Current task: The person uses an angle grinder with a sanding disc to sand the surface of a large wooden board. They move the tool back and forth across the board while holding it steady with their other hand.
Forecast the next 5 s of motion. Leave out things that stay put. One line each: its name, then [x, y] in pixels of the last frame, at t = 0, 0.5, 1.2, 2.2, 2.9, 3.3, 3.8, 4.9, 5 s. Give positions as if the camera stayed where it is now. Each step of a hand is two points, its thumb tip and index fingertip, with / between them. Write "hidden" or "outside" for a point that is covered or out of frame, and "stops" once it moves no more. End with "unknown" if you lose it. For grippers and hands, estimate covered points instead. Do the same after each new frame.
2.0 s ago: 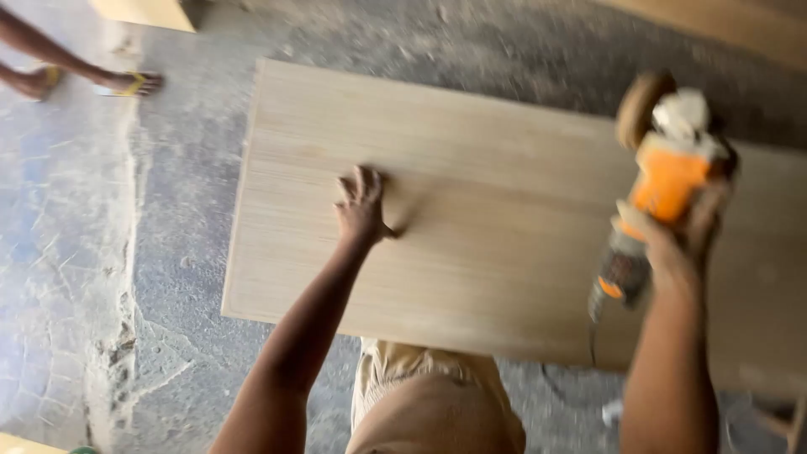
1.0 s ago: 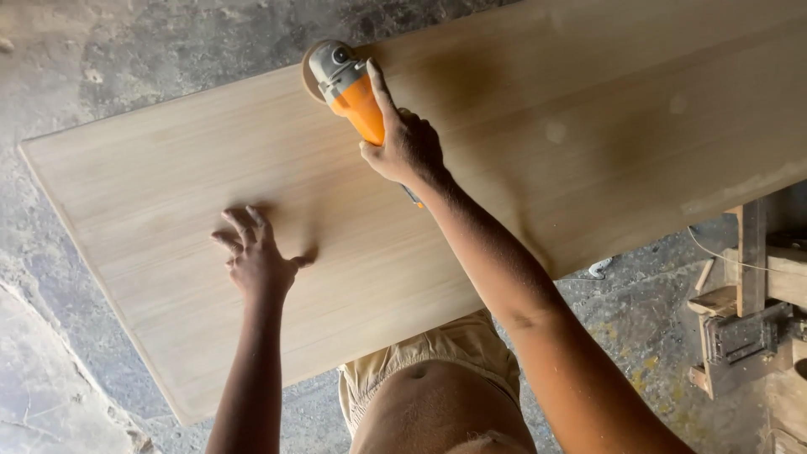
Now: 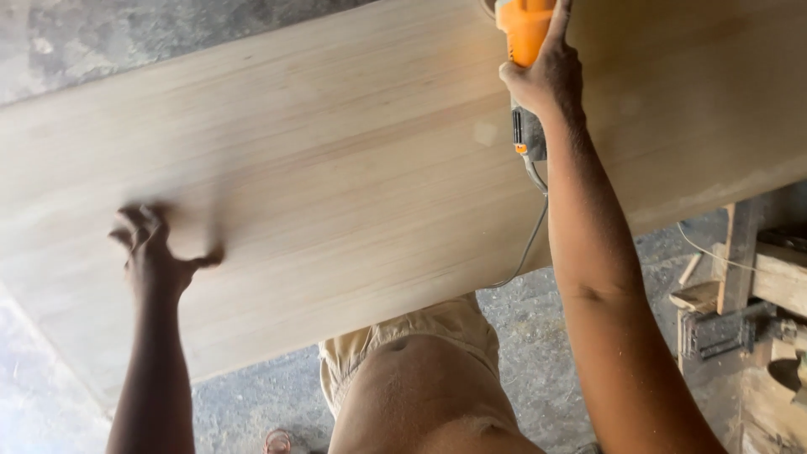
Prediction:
orange and grey angle grinder with sanding disc: [526, 35] [288, 100] [525, 36] [290, 111] [335, 170] [439, 150] [501, 127] [401, 196] [443, 191]
left hand: [221, 259]/[143, 205] [216, 260]/[143, 206] [220, 262]/[145, 205] [220, 257]/[145, 200] [232, 252]/[162, 191] [223, 247]/[150, 191] [221, 256]/[143, 202] [200, 290]/[130, 234] [198, 291]/[132, 235]
right hand: [518, 68]/outside [316, 132]/[288, 48] [521, 73]/outside [306, 145]/[298, 57] [335, 197]/[342, 117] [435, 180]/[466, 101] [486, 153]/[545, 90] [406, 221]/[422, 156] [443, 216]/[471, 155]

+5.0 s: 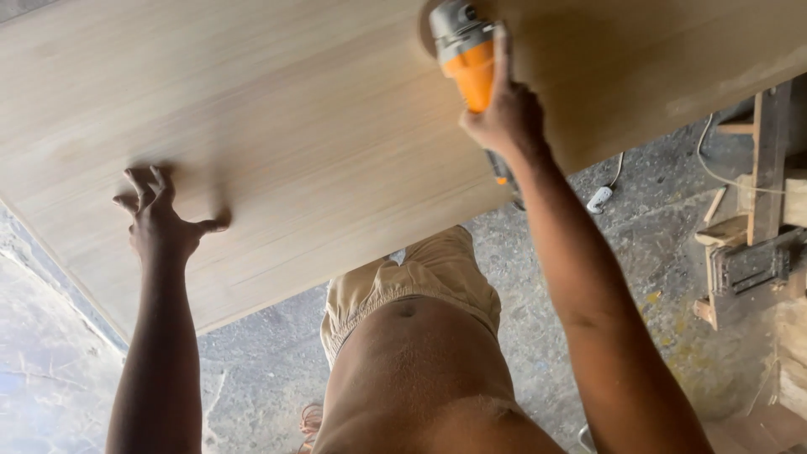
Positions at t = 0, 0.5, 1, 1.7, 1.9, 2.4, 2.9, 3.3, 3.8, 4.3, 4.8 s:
orange and grey angle grinder with sanding disc: [474, 78] [426, 73] [397, 136] [447, 138] [353, 184] [425, 182] [490, 166] [371, 226] [526, 206] [409, 267] [513, 243]
left hand: [228, 222]/[155, 167] [226, 224]/[154, 164] [226, 220]/[150, 164] [224, 223]/[145, 164] [224, 224]/[149, 165] [223, 218]/[147, 161] [224, 217]/[145, 160] stops
right hand: [475, 110]/[503, 27] [430, 108]/[454, 28] [408, 168]/[410, 90] [448, 163]/[474, 91] [363, 211]/[365, 148] [427, 207]/[444, 141] [482, 192]/[515, 150] [379, 250]/[389, 199] [516, 223]/[543, 208] [409, 285]/[425, 242] [504, 261]/[548, 219]

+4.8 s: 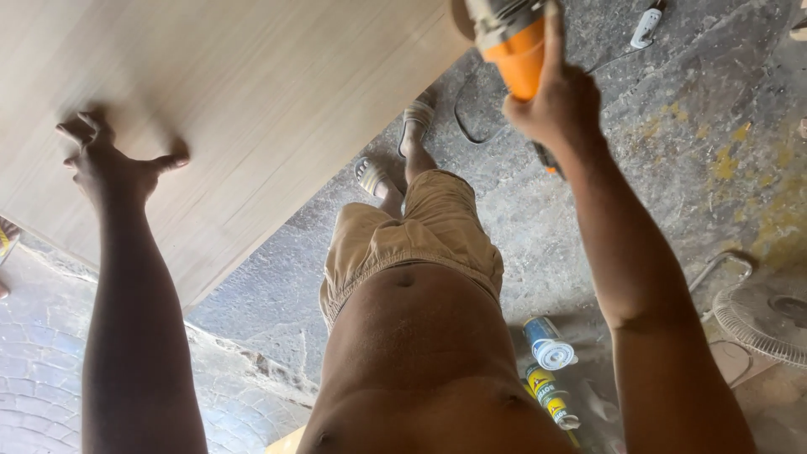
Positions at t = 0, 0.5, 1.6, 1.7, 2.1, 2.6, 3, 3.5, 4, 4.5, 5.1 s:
orange and grey angle grinder with sanding disc: [521, 63] [406, 98] outside outside outside outside outside outside outside outside outside
left hand: [186, 153]/[78, 114] [185, 154]/[77, 109] outside outside outside outside outside outside outside outside outside
right hand: [517, 96]/[557, 1] [418, 129]/[417, 44] unknown

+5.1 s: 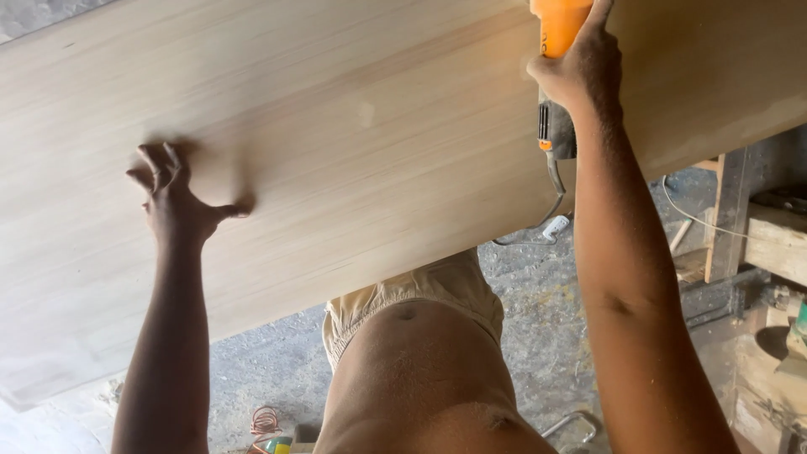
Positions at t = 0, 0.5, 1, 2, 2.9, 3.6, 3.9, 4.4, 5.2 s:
orange and grey angle grinder with sanding disc: [560, 32] [341, 123] [413, 133] [374, 153] [360, 176] [573, 123] [591, 95] [588, 102] [543, 127]
left hand: [249, 211]/[164, 143] [252, 212]/[168, 143] [248, 208]/[168, 142] [248, 209]/[161, 139] [249, 210]/[163, 140] [275, 224]/[198, 155] [274, 220]/[191, 153] [274, 222]/[196, 156] [273, 222]/[190, 152]
right hand: [547, 67]/[591, 6] [361, 159]/[354, 72] [420, 165]/[432, 84] [385, 186]/[392, 110] [383, 207]/[367, 139] [568, 153]/[610, 93] [582, 123]/[620, 78] [578, 132]/[620, 82] [538, 156]/[585, 85]

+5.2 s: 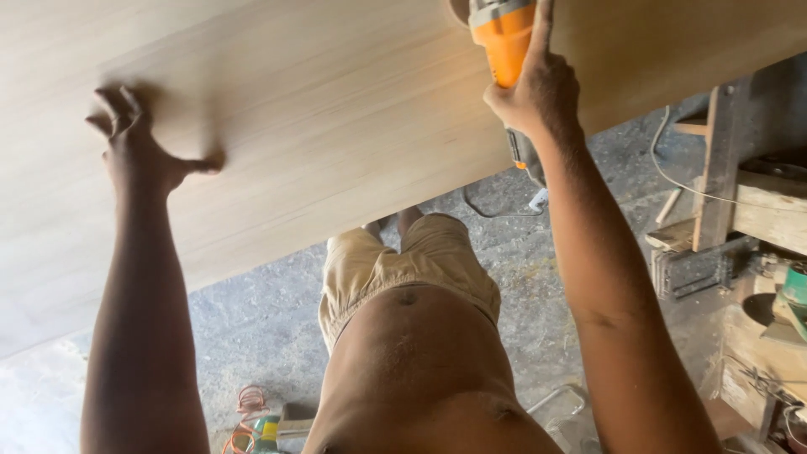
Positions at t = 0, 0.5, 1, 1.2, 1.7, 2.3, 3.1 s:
orange and grey angle grinder with sanding disc: [507, 48] [331, 140] [496, 124] [539, 115] [360, 189] [516, 168] [504, 216]
left hand: [221, 165]/[119, 84] [183, 187]/[134, 84] [183, 183]/[134, 83] [183, 183]/[133, 84] [185, 179]/[132, 77] [184, 178]/[130, 79] [181, 173]/[128, 75]
right hand: [504, 84]/outside [347, 174]/[340, 97] [486, 158]/[535, 81] [528, 149]/[578, 90] [374, 219]/[375, 154] [507, 196]/[546, 152] [496, 234]/[538, 188]

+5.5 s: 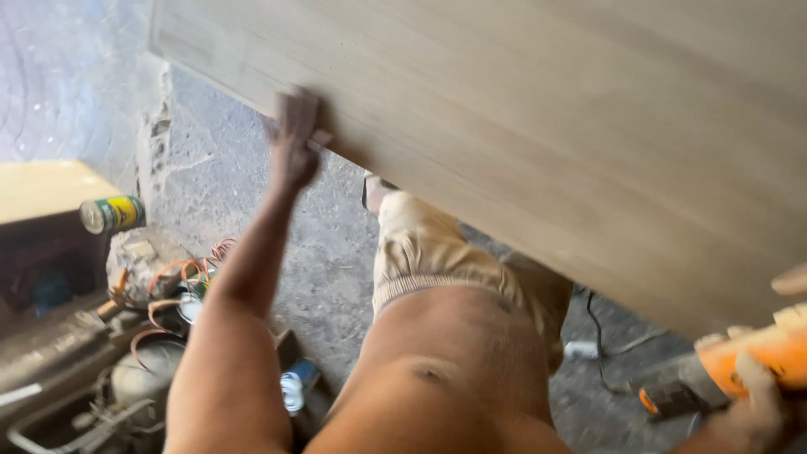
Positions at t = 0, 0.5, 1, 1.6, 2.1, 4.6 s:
orange and grey angle grinder with sanding disc: [754, 361] [402, 221] [328, 172] [380, 215] [273, 147] hidden
right hand: [746, 357]/[769, 328] [388, 222]/[443, 211] [323, 176]/[356, 152] [377, 220]/[412, 205] [280, 162]/[298, 123] unknown

